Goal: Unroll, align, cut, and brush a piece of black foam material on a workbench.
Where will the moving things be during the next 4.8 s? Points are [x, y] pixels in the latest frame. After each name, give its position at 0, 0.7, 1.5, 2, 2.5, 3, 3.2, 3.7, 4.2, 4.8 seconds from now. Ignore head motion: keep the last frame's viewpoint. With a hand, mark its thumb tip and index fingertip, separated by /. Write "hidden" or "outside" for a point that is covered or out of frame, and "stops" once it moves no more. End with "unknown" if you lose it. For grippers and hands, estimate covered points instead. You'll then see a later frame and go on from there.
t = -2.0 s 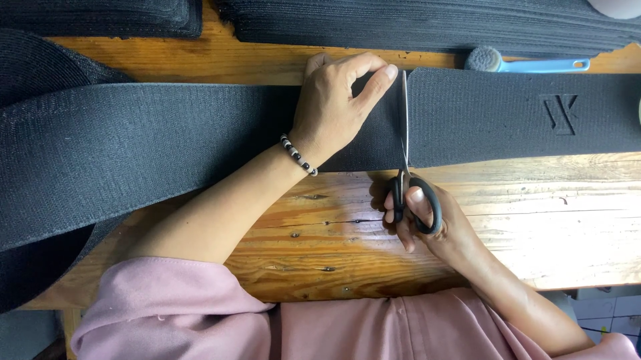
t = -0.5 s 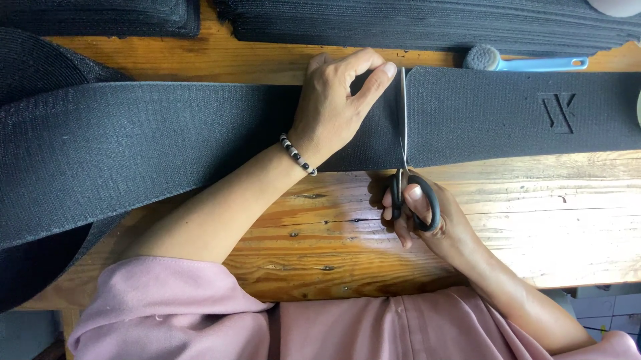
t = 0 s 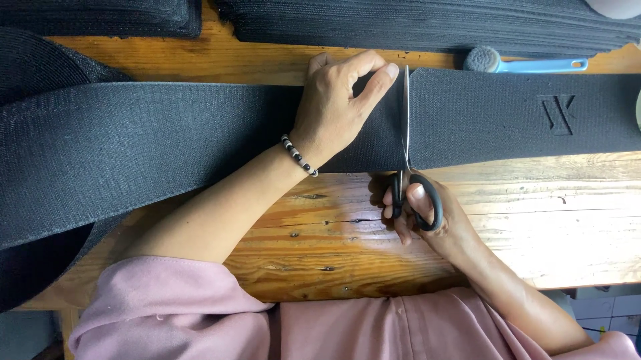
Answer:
right hand: [416, 189]/[388, 202] [416, 186]/[389, 202] [421, 185]/[387, 203] [415, 186]/[386, 201] [421, 180]/[387, 199] [417, 182]/[385, 199] [416, 182]/[385, 200] [424, 178]/[384, 195] [422, 179]/[385, 197] [416, 180]/[387, 198]

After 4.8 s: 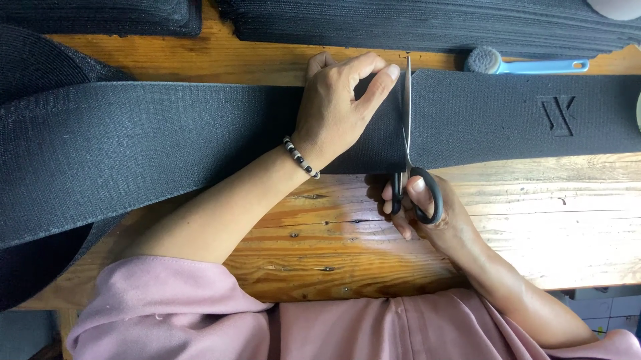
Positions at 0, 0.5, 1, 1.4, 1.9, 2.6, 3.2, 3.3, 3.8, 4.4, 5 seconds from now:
left hand: [395, 71]/[387, 87] [415, 81]/[386, 87] [411, 80]/[386, 85] [411, 75]/[387, 85] [413, 73]/[390, 83] [397, 64]/[383, 83] stops
right hand: [416, 181]/[387, 198] [414, 179]/[386, 197] [411, 175]/[383, 194] [411, 180]/[376, 187] [414, 183]/[371, 180] [419, 183]/[382, 190] stops

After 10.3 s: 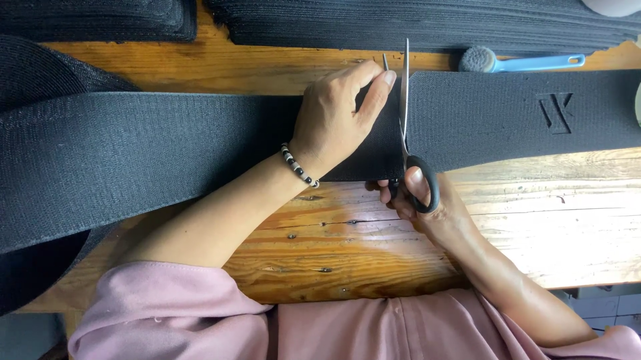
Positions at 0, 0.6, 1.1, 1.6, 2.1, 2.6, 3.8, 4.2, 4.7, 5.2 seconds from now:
right hand: [414, 170]/[380, 185] [413, 167]/[380, 191] [413, 170]/[383, 191] [413, 168]/[382, 186] [410, 168]/[381, 191] [412, 165]/[381, 196] [409, 165]/[382, 191] [408, 164]/[382, 199] [406, 164]/[382, 201] [407, 161]/[408, 213]

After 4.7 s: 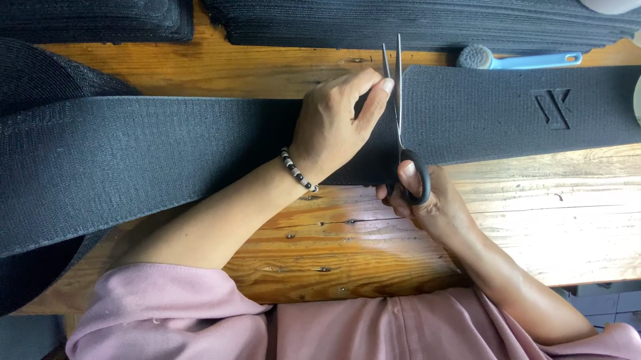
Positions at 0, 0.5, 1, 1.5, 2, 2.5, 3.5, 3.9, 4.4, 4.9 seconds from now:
black-handled scissors: [400, 142] [399, 140] [399, 141] [400, 139] [400, 139] [401, 137] [380, 182] [396, 159] stops
roll of black foam strip: [110, 162] [110, 162] [109, 163] [108, 163] [107, 163] [110, 164] [80, 142] [29, 159] [38, 161] [41, 162]
left hand: [387, 85]/[376, 101] [387, 84]/[374, 102] [388, 81]/[377, 102] [389, 83]/[378, 104] [387, 81]/[377, 104] [390, 85]/[377, 107] [369, 75]/[351, 84] [370, 84]/[360, 88] [325, 106]/[313, 102] [332, 98]/[322, 102]
right hand: [404, 163]/[381, 201] [405, 160]/[407, 212] [392, 152]/[392, 204] [397, 153]/[401, 208] [400, 153]/[401, 204] [406, 152]/[405, 195] [383, 214]/[384, 204] [394, 197]/[391, 184] stops

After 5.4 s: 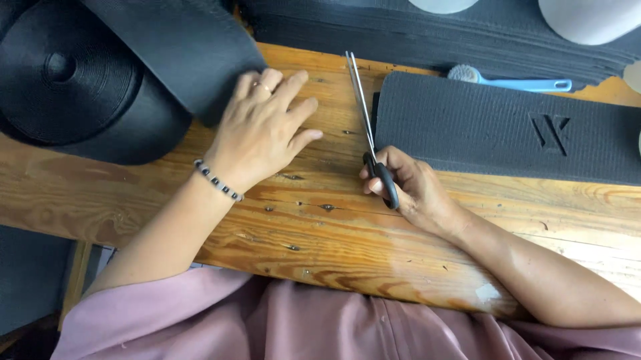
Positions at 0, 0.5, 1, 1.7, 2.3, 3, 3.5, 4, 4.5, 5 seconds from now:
black-handled scissors: [370, 146] [365, 147] [349, 149] [243, 79] stops
roll of black foam strip: [90, 78] [113, 82] stops
layered black foam piece with logo cutout: [524, 133] [524, 133] [524, 133] [524, 133] [513, 152] [486, 161] [489, 158] [487, 154] [482, 150] [469, 144]
small blue brush: [506, 83] [506, 83] [506, 83] [506, 83] [488, 94] [485, 108] [639, 113] [620, 122] [594, 135] [514, 133]
wide translucent tape roll: outside outside outside outside outside outside [631, 157] outside outside outside
left hand: [321, 135]/[307, 108] [374, 202]/[375, 146] [361, 180]/[366, 141] [242, 105]/[231, 63] [380, 142]/[368, 103] [356, 159]/[346, 121] [345, 156]/[332, 123] [338, 147]/[337, 106] [335, 143]/[319, 130] [322, 136]/[327, 77]
right hand: [368, 184]/[370, 179] [361, 184]/[369, 184] [361, 176]/[356, 160] [492, 121]/[507, 89] [460, 142]/[478, 102] [483, 114]/[490, 103] [601, 153]/outside unknown

